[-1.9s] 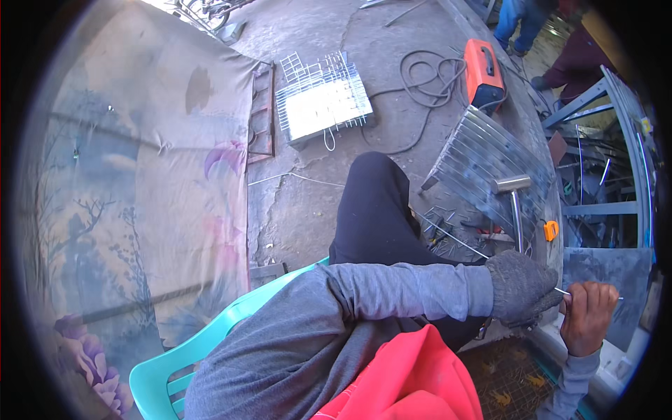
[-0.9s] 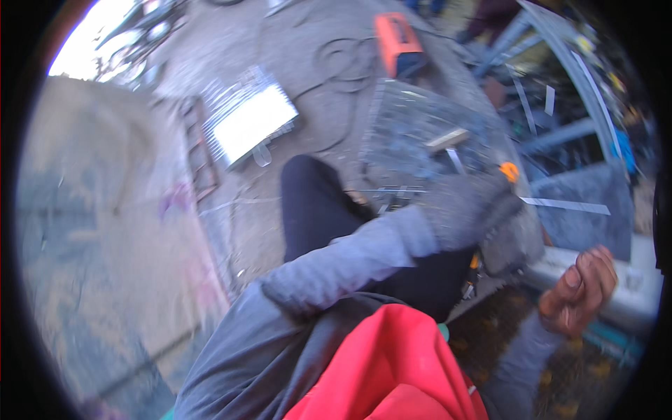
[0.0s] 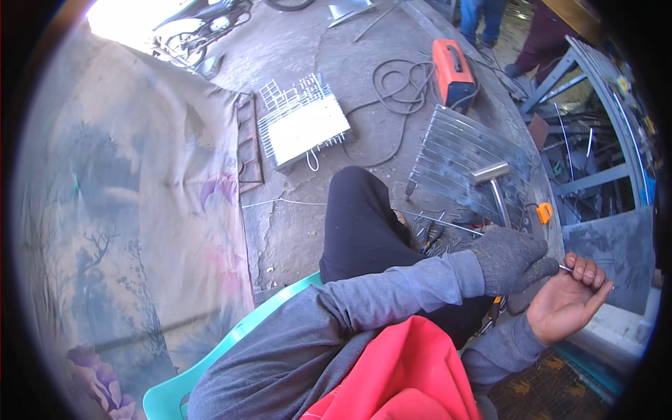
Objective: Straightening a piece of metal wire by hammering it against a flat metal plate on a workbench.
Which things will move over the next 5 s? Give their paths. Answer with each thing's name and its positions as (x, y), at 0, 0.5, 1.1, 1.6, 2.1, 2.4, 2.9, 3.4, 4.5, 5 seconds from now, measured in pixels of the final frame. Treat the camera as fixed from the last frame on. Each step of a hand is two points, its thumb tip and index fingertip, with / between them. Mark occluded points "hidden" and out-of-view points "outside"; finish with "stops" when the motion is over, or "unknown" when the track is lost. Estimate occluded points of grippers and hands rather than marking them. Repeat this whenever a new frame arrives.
long thin metal wire: (441, 222) (436, 228) (436, 237) (438, 239) (440, 240) (438, 222) (436, 229) (431, 240) (432, 212) (440, 209)
left hand: (542, 268)/(532, 260) (538, 268)/(531, 264) (531, 279)/(528, 275) (530, 281)/(529, 276) (530, 277)/(529, 273) (535, 267)/(529, 257) (522, 282)/(519, 269) (510, 297)/(512, 291) (531, 239)/(529, 229) (525, 228)/(526, 222)
right hand: (611, 280)/(598, 279) (595, 244)/(587, 272) (587, 250)/(583, 274) (581, 252)/(579, 275) (574, 249)/(575, 274) (597, 275)/(585, 258) (591, 289)/(559, 285) unknown

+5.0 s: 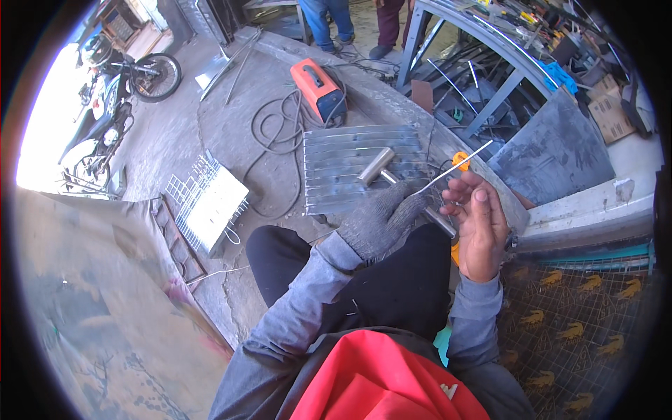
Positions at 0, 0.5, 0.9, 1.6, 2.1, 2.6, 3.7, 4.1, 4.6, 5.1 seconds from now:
long thin metal wire: (326, 235) (330, 239) (330, 248) (313, 250) (315, 254) (309, 262) (316, 259) (321, 234) (335, 233) (314, 235)
left hand: (415, 204)/(417, 197) (438, 246)/(435, 232) (438, 261)/(435, 251) (418, 275)/(410, 266) (412, 283)/(401, 270) (407, 301)/(393, 287) (416, 279)/(409, 273) (404, 218)/(407, 216) (423, 228)/(423, 218) (409, 218)/(404, 187)
right hand: (489, 189)/(465, 176) (520, 214)/(478, 232) (528, 224)/(485, 260) (494, 254)/(443, 281) (506, 266)/(447, 300) (499, 307)/(447, 322) (510, 264)/(459, 285) (472, 224)/(473, 201) (479, 198)/(458, 194) (484, 190)/(453, 191)

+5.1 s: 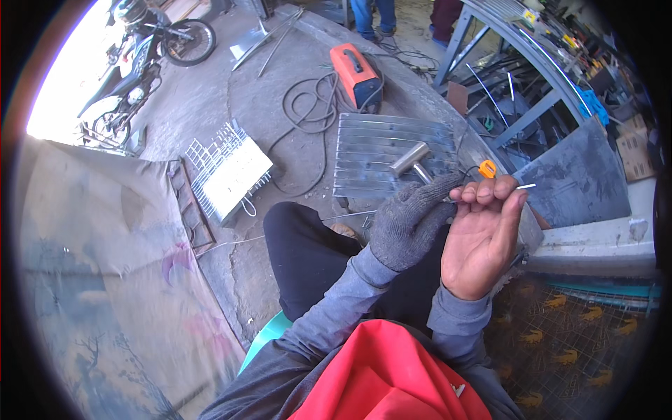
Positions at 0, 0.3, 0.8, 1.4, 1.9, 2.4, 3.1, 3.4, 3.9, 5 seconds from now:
long thin metal wire: (352, 214) (345, 214) (349, 218) (349, 222) (352, 222) (342, 226) (342, 238) (348, 245) (347, 232) (446, 161)
left hand: (447, 213)/(448, 182) (446, 215)/(450, 181) (445, 214)/(447, 184) (447, 209)/(450, 184) (443, 217)/(438, 199) (415, 264)/(411, 244) (411, 285)/(398, 281) (414, 299)/(406, 296) (419, 268)/(411, 266) (432, 172)/(431, 175)
right hand: (529, 198)/(500, 193) (530, 207)/(499, 201) (518, 208)/(487, 205) (512, 195)/(482, 188) (527, 209)/(484, 215) (523, 277)/(470, 284) (510, 321)/(455, 325) (493, 352)/(458, 338) (511, 298)/(456, 296) (468, 157)/(477, 135)

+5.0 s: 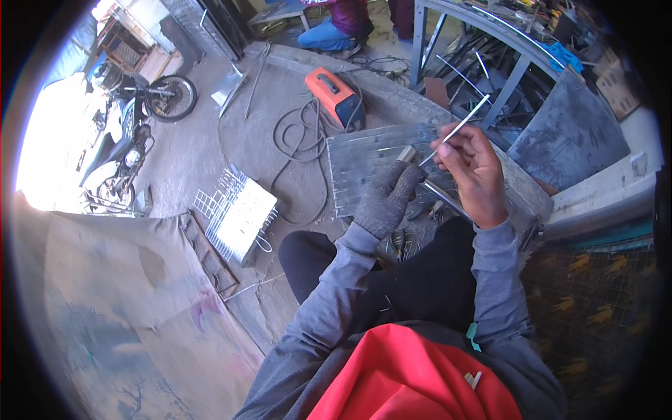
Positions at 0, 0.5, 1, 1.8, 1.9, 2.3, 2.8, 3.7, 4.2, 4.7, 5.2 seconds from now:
long thin metal wire: (425, 161) (428, 171) (357, 226) (333, 242) (326, 238) (236, 122) (302, 241) (346, 233) (324, 190) (342, 184) (344, 177)
steel hammer: (430, 186) (430, 186) (430, 186) (419, 180) (419, 181) (417, 180) (411, 179) (411, 179) (411, 179) (414, 178) (425, 185)
left hand: (416, 174)/(417, 177) (422, 181)/(421, 181) (434, 202)/(427, 202) (375, 217)/(365, 220) (363, 209)/(355, 213) (235, 139)/(225, 150) (385, 197)/(383, 194) (264, 289)/(258, 295) (253, 256)/(249, 263) (266, 253)/(262, 260) (266, 237)/(262, 253)
right hand: (441, 152)/(445, 128) (444, 165)/(454, 149) (498, 175)/(490, 169) (439, 205)/(445, 190) (439, 204)/(445, 190) (439, 204)/(443, 193) (455, 188)/(449, 176) (467, 149)/(455, 155) (422, 151)/(415, 161) (426, 200)/(434, 187) (440, 206)/(444, 201)

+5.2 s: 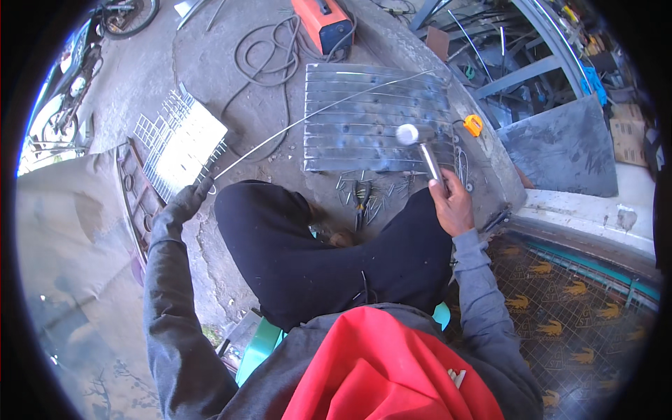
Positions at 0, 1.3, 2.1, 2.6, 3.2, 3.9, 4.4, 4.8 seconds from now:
long thin metal wire: (315, 112) (333, 149) (342, 156) (344, 162) (357, 164) (364, 172) (354, 176) (350, 174)
steel hammer: (427, 155) (448, 158) (483, 132) (473, 123) (473, 170) (468, 156) (467, 175) (478, 183)
left hand: (210, 180)/(204, 196) (214, 227)/(207, 235) (223, 235)/(216, 242) (227, 234)/(219, 245) (233, 222)/(225, 229) (232, 223)/(225, 227) (223, 224)/(214, 229) (215, 222)/(200, 236)
right hand: (433, 181)/(436, 173) (447, 176)/(447, 187) (476, 149)/(465, 154) (464, 140)/(462, 143) (471, 189)/(467, 192) (465, 170)/(466, 175) (463, 195)/(461, 197) (472, 201)/(465, 207)

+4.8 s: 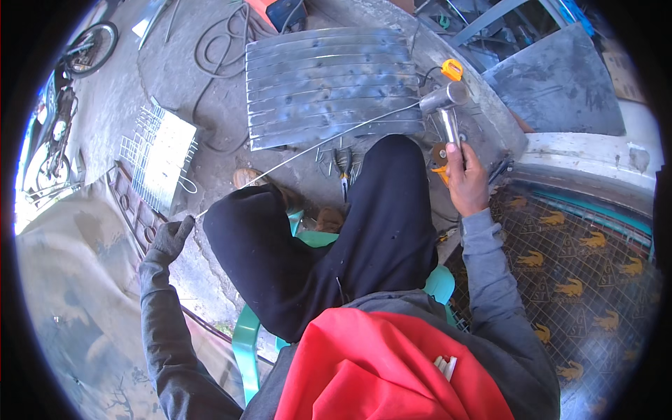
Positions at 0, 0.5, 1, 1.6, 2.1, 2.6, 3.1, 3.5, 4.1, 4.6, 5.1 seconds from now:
long thin metal wire: (320, 143) (319, 147) (320, 146) (302, 142) (303, 150) (304, 154) (301, 154) (146, 129) (330, 106) (425, 85) (539, 191)
steel hammer: (449, 122) (441, 111) (447, 104) (439, 111) (440, 100) (435, 91) (435, 103) (398, 108) (370, 102) stops
left hand: (191, 220)/(183, 236) (194, 222)/(187, 237) (190, 220)/(181, 237) (173, 236)/(169, 250) (169, 247)/(164, 263) (172, 249)/(164, 265) (171, 252)/(165, 267) (127, 245)/(142, 268) (222, 270)/(222, 280) (281, 284)/(267, 258) (480, 234)/(483, 216)
right hand: (450, 146)/(447, 155) (449, 133)/(450, 141) (454, 127)/(453, 140) (449, 129)/(452, 136) (446, 117)/(450, 124) (439, 114)/(443, 122) (441, 124)/(442, 133) (407, 124)/(415, 113) outside (557, 49)/(538, 13) (627, 158)/(597, 130)

